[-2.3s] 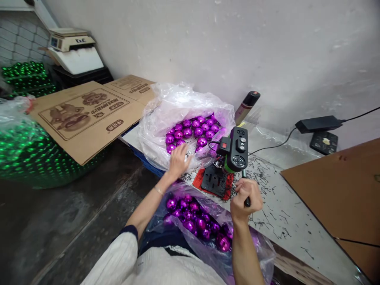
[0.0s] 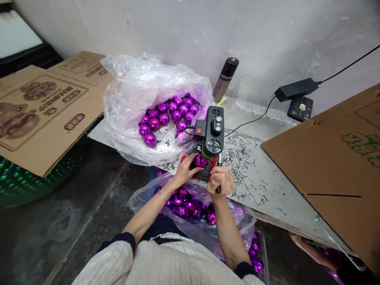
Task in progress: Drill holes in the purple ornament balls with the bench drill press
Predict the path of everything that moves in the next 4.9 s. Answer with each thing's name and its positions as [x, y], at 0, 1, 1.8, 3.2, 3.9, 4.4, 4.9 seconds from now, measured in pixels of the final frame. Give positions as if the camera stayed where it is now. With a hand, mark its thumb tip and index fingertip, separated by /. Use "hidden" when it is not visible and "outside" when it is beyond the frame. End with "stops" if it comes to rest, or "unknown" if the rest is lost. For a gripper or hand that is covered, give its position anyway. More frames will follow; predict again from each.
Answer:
purple ornament ball: [181, 125] [181, 125] [179, 123] [201, 160] [202, 160] hidden hidden
purple ornament ball: [150, 140] [150, 140] [150, 140] [150, 140] [150, 140] [150, 140] [160, 135]
black drill press lever: [218, 188] [231, 184] [222, 186] [218, 187] [220, 187] [226, 185] [228, 184]
left hand: [203, 168]/[200, 154] [204, 172]/[199, 156] [182, 122]/[178, 121] [205, 166]/[200, 153] [207, 167]/[201, 153] [174, 166]/[167, 150] [162, 137]/[158, 132]
right hand: [217, 175]/[211, 179] [225, 168]/[215, 177] [220, 171]/[213, 180] [218, 177]/[210, 179] [218, 176]/[212, 179] [222, 169]/[213, 178] [223, 168]/[215, 178]

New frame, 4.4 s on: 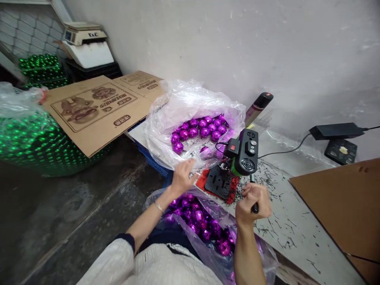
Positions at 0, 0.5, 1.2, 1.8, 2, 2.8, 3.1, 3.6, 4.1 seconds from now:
purple ornament ball: [178, 147] [189, 145] [220, 177] [225, 178] [221, 177] [218, 173] [219, 175] [205, 181] [217, 202]
left hand: [198, 176]/[194, 160] [191, 147]/[187, 142] [224, 183]/[221, 169] [227, 184]/[224, 169] [224, 184]/[221, 169] [220, 179]/[218, 167] [222, 182]/[219, 168] [202, 173]/[208, 179] [216, 190]/[220, 202]
right hand: [253, 189]/[241, 196] [255, 188]/[243, 196] [252, 189]/[243, 195] [251, 190]/[242, 196] [251, 190]/[242, 195] [254, 189]/[244, 194] [254, 189]/[244, 195] [237, 193]/[244, 187] [228, 205]/[225, 205]

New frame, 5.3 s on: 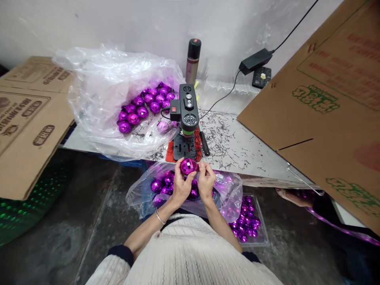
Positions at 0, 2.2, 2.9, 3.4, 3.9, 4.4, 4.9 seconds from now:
purple ornament ball: [188, 167] [182, 143] [185, 143] [186, 144] [186, 144] [185, 144] [178, 162]
black drill press lever: [205, 147] [205, 147] [206, 149] [202, 158] [201, 160] [208, 149] [206, 151]
left hand: [193, 170]/[182, 157] [188, 148]/[179, 139] [189, 149]/[183, 138] [190, 149]/[184, 138] [190, 150]/[184, 138] [190, 150]/[183, 138] [185, 173]/[175, 157]
right hand: [201, 162]/[196, 167] [301, 271]/[277, 242] [205, 147]/[198, 136] [196, 147]/[193, 153] [197, 151]/[193, 156] [201, 135]/[196, 147] [199, 138]/[196, 150]

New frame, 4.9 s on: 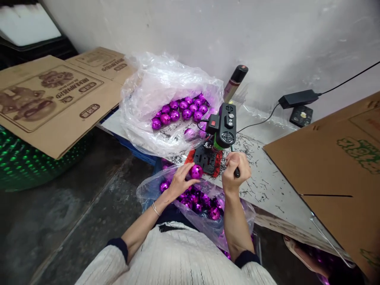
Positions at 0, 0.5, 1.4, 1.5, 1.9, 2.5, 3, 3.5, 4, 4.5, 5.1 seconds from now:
purple ornament ball: [189, 134] [189, 134] [190, 147] [194, 150] [201, 153] [205, 157] [208, 157] [208, 157] [208, 157] [207, 160] hidden
black drill press lever: [236, 172] [232, 174] [231, 173] [235, 170] [236, 168] [234, 172] [231, 178] [223, 183] [223, 182] [238, 177] [231, 178]
left hand: [200, 185]/[195, 166] [188, 128]/[185, 125] [188, 143]/[189, 141] [192, 146]/[192, 142] [205, 155]/[198, 148] [208, 163]/[204, 151] [210, 164]/[206, 150] [210, 163]/[206, 150] [210, 164]/[206, 151] [209, 170]/[205, 154] [162, 124]/[160, 119]
right hand: [234, 157]/[225, 167] [231, 159]/[224, 168] [232, 159]/[224, 168] [234, 155]/[227, 165] [236, 152]/[229, 164] [234, 155]/[227, 164] [231, 160]/[224, 166] [224, 167]/[217, 169] [224, 168]/[217, 170] [236, 157]/[226, 166] [228, 162]/[220, 170]

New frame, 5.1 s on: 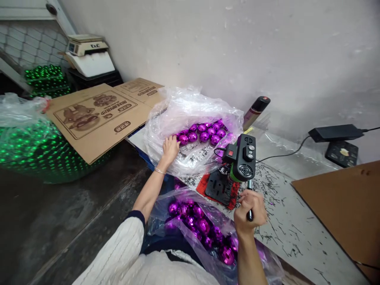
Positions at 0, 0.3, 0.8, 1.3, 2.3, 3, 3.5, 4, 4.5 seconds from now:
purple ornament ball: [174, 141] [179, 146] [189, 155] [211, 179] [223, 183] [224, 182] [224, 183] hidden hidden
left hand: [180, 143]/[179, 138] [182, 146]/[178, 138] [191, 160]/[187, 150] [213, 180]/[211, 171] [226, 190]/[222, 174] [226, 191]/[223, 175] [227, 191]/[223, 175] [210, 238]/[211, 205] [189, 140]/[182, 138]

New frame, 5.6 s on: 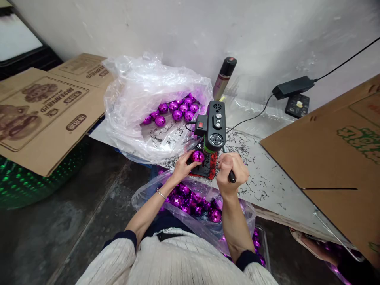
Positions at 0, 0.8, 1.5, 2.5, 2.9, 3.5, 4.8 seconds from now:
purple ornament ball: [160, 121] [160, 121] [160, 121] [160, 121] [165, 120] [170, 140] [201, 158]
black drill press lever: [232, 177] [219, 182] [212, 181] [223, 181] [222, 180] [223, 181] [219, 182]
left hand: [200, 162]/[196, 150] [204, 166]/[200, 151] [204, 164]/[200, 151] [163, 116]/[155, 116] [170, 129]/[162, 113] [167, 136]/[173, 140] [205, 166]/[200, 151]
right hand: [224, 159]/[217, 168] [217, 170]/[210, 173] [213, 173]/[208, 174] [220, 165]/[212, 173] [220, 165]/[213, 174] [220, 165]/[213, 173] [216, 171]/[210, 174]

